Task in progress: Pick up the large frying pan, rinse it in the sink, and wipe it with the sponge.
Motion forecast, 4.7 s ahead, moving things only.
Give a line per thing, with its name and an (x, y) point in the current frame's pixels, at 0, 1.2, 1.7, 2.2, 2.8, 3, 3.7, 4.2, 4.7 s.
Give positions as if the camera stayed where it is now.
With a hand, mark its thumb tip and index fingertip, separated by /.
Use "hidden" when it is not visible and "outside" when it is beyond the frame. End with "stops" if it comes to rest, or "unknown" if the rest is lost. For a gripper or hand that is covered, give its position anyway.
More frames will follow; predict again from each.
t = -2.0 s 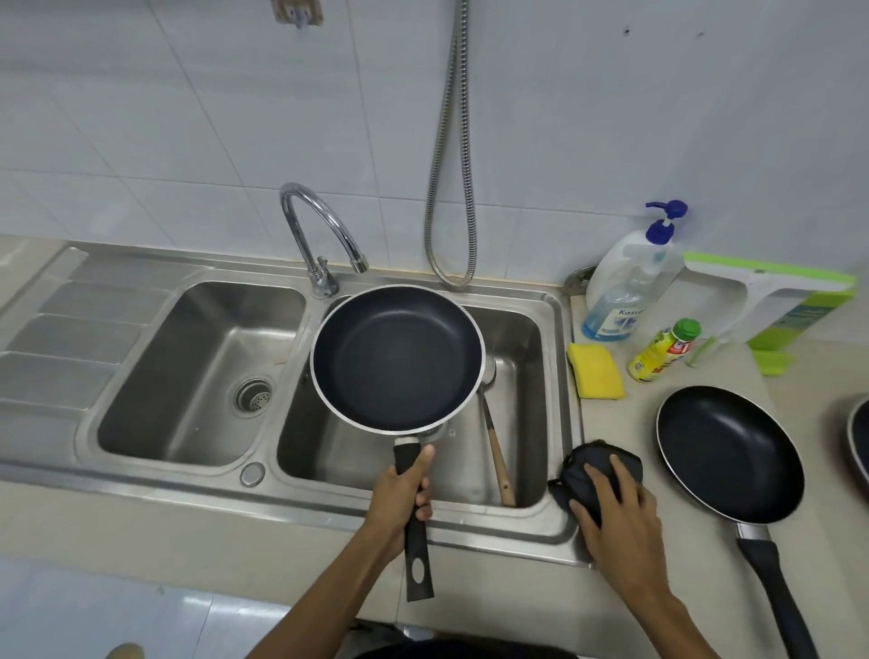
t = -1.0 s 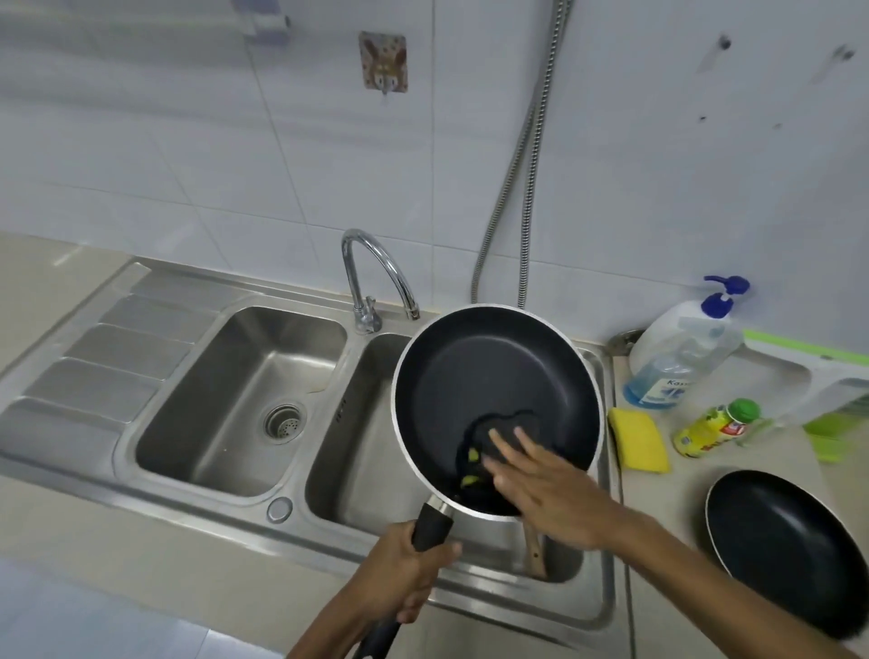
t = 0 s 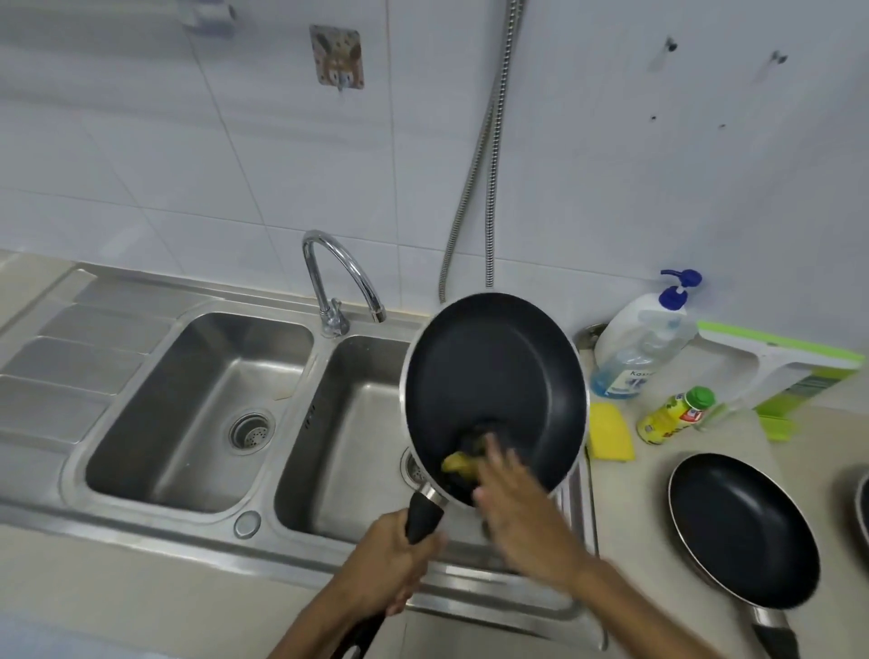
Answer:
black frying pan with silver rim: (494, 399) (504, 402) (494, 400) (475, 440) (492, 495) (487, 557) outside outside outside
black and yellow cloth: (475, 455) (430, 410) (492, 451) (615, 540) (633, 584) stops
left hand: (444, 533)/(422, 543) (456, 533)/(441, 549) (453, 523)/(433, 541) (452, 566)/(439, 578) (510, 601)/(519, 625) (520, 644)/outside outside outside outside
right hand: (483, 476)/(470, 451) (417, 395)/(423, 359) (483, 463)/(486, 441) (613, 553)/(615, 525) (536, 648)/(545, 596) outside/(523, 650) outside outside outside

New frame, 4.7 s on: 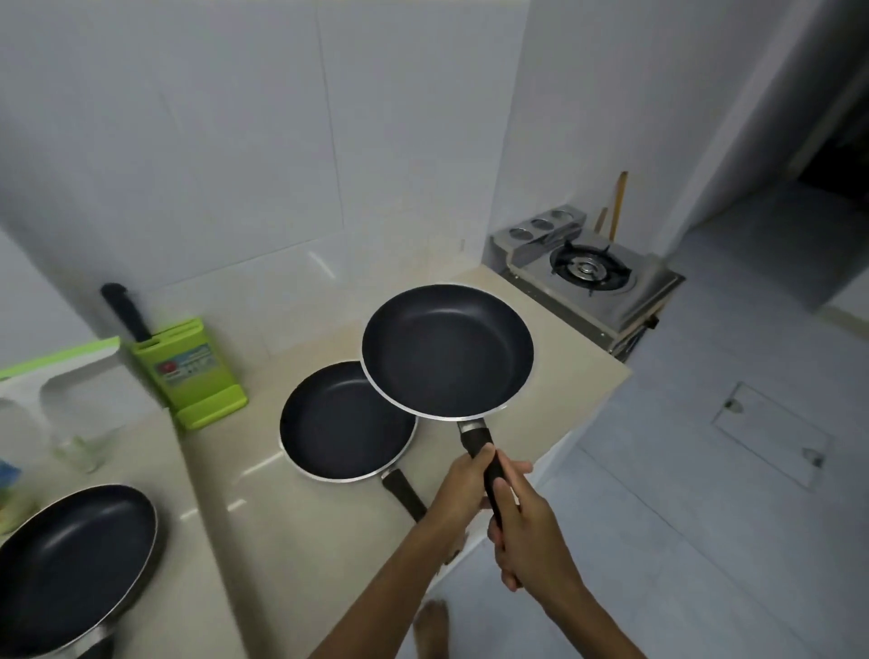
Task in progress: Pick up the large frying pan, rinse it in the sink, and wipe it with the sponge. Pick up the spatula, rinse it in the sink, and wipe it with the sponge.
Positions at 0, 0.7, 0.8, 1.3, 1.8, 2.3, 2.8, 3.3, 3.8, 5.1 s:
black frying pan with silver rim: (447, 351) (495, 302) (501, 297) (514, 295) (514, 302) (524, 326) hidden hidden hidden hidden
left hand: (489, 446)/(523, 469) (527, 377)/(530, 388) (534, 369)/(536, 379) (552, 374)/(553, 378) (555, 378)/(547, 387) (498, 441)/(460, 448) outside outside outside outside
right hand: (496, 479)/(479, 478) (531, 382)/(519, 371) (538, 379)/(527, 370) (558, 379)/(546, 368) (560, 383)/(550, 374) (502, 427)/(485, 403) outside outside outside outside

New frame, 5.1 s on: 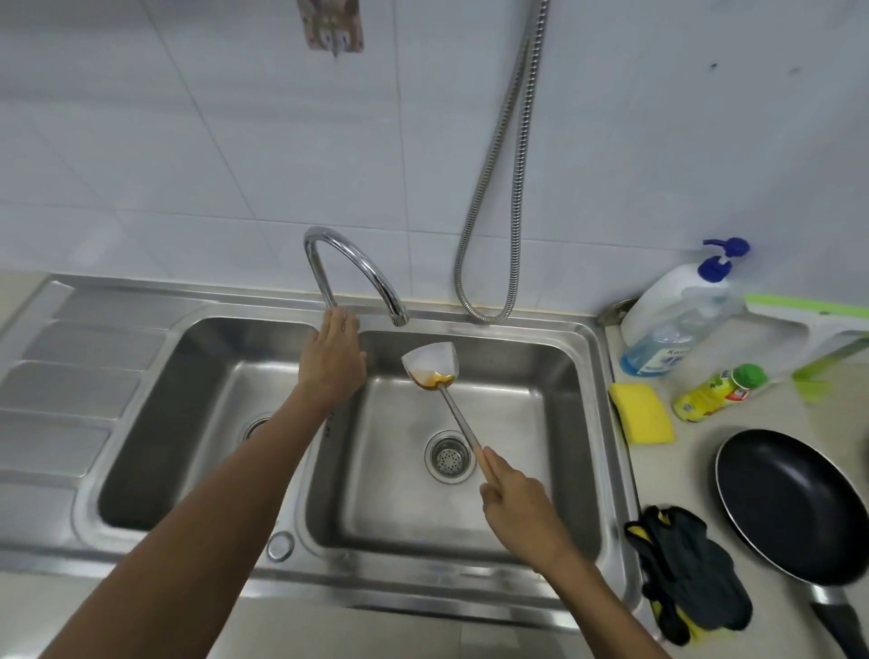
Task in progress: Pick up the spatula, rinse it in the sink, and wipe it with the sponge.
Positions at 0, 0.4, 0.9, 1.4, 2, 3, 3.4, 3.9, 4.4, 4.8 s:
metal spatula with wooden handle: (470, 438) (461, 441) (458, 443) (459, 443) (457, 449) (472, 464) (461, 465) (445, 464) (469, 462) (454, 461)
yellow sponge: (641, 413) (641, 413) (641, 413) (641, 413) (641, 413) (476, 380) (488, 358) (517, 371) (504, 353) (471, 387)
left hand: (361, 357)/(350, 321) (361, 369)/(350, 333) (377, 360)/(359, 323) (377, 341)/(365, 303) (464, 449)/(479, 459) (478, 456)/(484, 486) (466, 461)/(468, 492) (454, 462)/(452, 462) (471, 481)/(472, 451) (461, 470)/(460, 442)
right hand: (488, 482)/(482, 439) (479, 484)/(473, 442) (472, 486)/(466, 444) (471, 487)/(467, 448) (517, 449)/(511, 454) (477, 391)/(472, 387) (495, 376)/(484, 363) (519, 365)/(517, 364) (501, 351)/(504, 363) (471, 401)/(468, 397)

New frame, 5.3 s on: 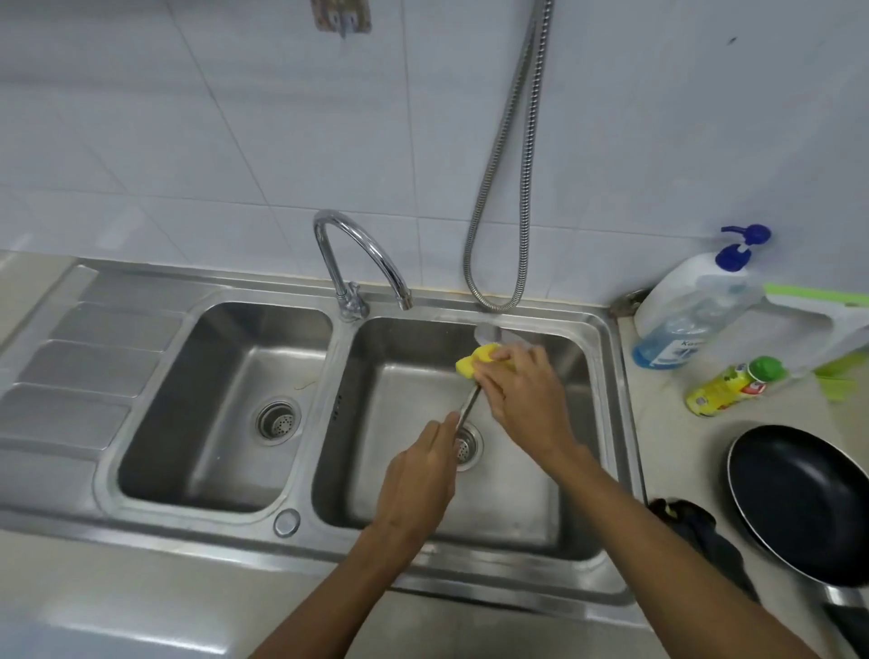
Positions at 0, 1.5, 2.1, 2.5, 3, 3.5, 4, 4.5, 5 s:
metal spatula with wooden handle: (456, 429) (459, 460) (495, 430) (492, 445) (464, 434) (451, 412) (478, 452) (487, 479) (480, 468)
yellow sponge: (481, 360) (657, 405) (661, 414) stops
chrome faucet lever: (353, 296) (353, 296) (353, 296) (347, 293) (354, 324) stops
left hand: (451, 452)/(452, 415) (463, 458)/(472, 456) (461, 393)/(456, 406) (360, 312)/(357, 290) (441, 430)/(448, 438) (451, 420)/(458, 422) (482, 453)/(478, 453) (494, 482)/(499, 486) (478, 468)/(488, 471)
right hand: (485, 379)/(482, 376) (638, 427)/(655, 405) (491, 453)/(477, 457) (492, 466)/(482, 475) (466, 455)/(453, 450) (453, 427)/(436, 432) (484, 474)/(470, 456) (502, 532)/(499, 475) (490, 509)/(481, 470)

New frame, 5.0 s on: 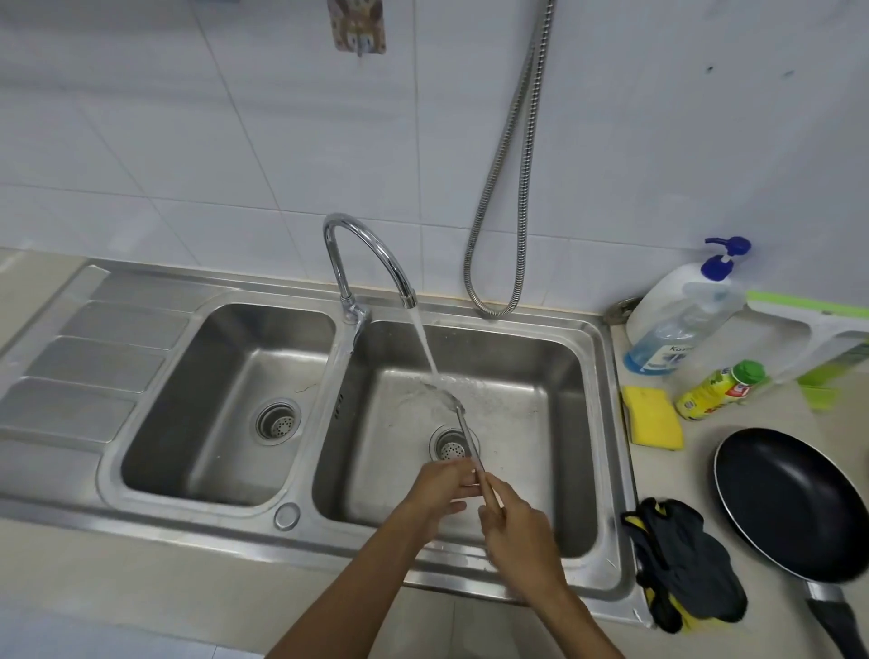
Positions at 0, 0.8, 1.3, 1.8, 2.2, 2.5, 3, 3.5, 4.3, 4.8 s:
black and yellow cloth: (683, 561) (683, 561) (683, 561) (683, 561) (683, 561) (684, 559) (499, 416) (501, 387) (522, 386) (531, 364)
metal spatula with wooden handle: (478, 463) (494, 440) (496, 442) (484, 465) (482, 471) (488, 481) (501, 468) (489, 462) (496, 482) (505, 454)
chrome faucet lever: (357, 325) (357, 325) (357, 297) stops
left hand: (475, 463)/(486, 467) (379, 342)/(369, 344) (380, 307)/(379, 286) (500, 468)/(511, 499) (501, 485)/(505, 492) (502, 491)/(508, 505) (502, 476)/(514, 502) (497, 470)/(494, 495) (505, 495)/(514, 509) (513, 470)/(517, 482)
right hand: (487, 503)/(479, 466) (497, 473)/(495, 442) (501, 474)/(501, 442) (494, 478)/(480, 470) (597, 516)/(599, 496) (639, 555)/(657, 524) (495, 415)/(489, 385) (490, 378)/(500, 337) (523, 343)/(528, 320) (541, 306)/(550, 289)

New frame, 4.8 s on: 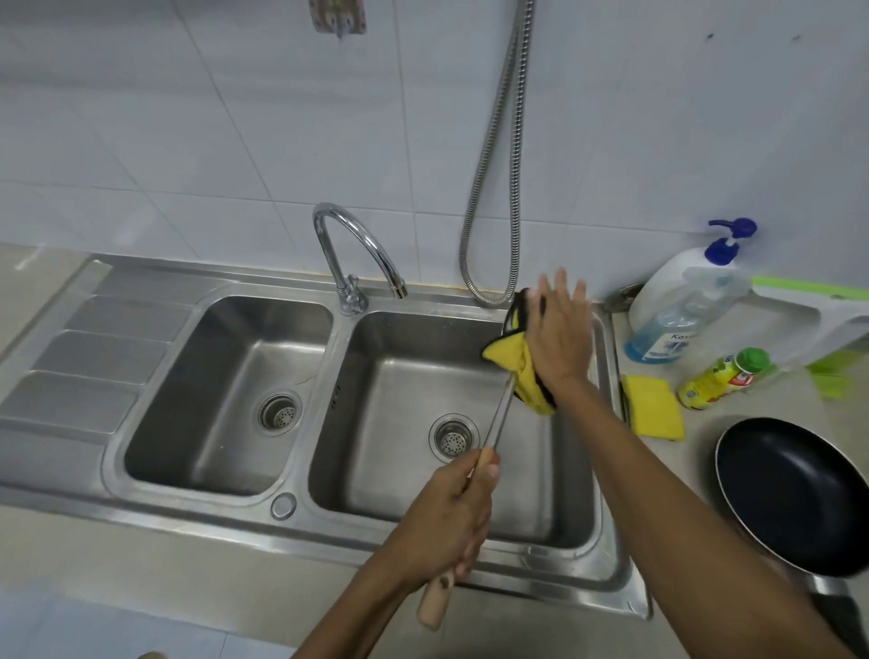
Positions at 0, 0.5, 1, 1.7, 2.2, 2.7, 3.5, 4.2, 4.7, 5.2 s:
black and yellow cloth: (523, 353) (561, 336) (510, 320) (508, 326) (493, 356) (512, 340) (658, 453) (575, 349) (620, 403) (673, 504)
metal spatula with wooden handle: (490, 446) (491, 451) (461, 436) (465, 452) (456, 439) (465, 424) (512, 475) (444, 424) (455, 433) (483, 443)
left hand: (497, 462)/(502, 474) (493, 472)/(500, 481) (467, 466)/(466, 434) (471, 478)/(466, 446) (463, 465)/(461, 445) (469, 449)/(472, 437) (508, 496)/(519, 464) (438, 442)/(446, 410) (457, 448)/(468, 439) (499, 458)/(502, 449)
right hand: (534, 294)/(545, 277) (589, 270)/(585, 307) (504, 339)/(498, 314) (522, 332)/(516, 305) (502, 406)/(471, 364) (517, 338)/(503, 321) (712, 430)/(687, 406) (622, 334)/(602, 312) (670, 392)/(646, 371) (627, 517)/(662, 497)

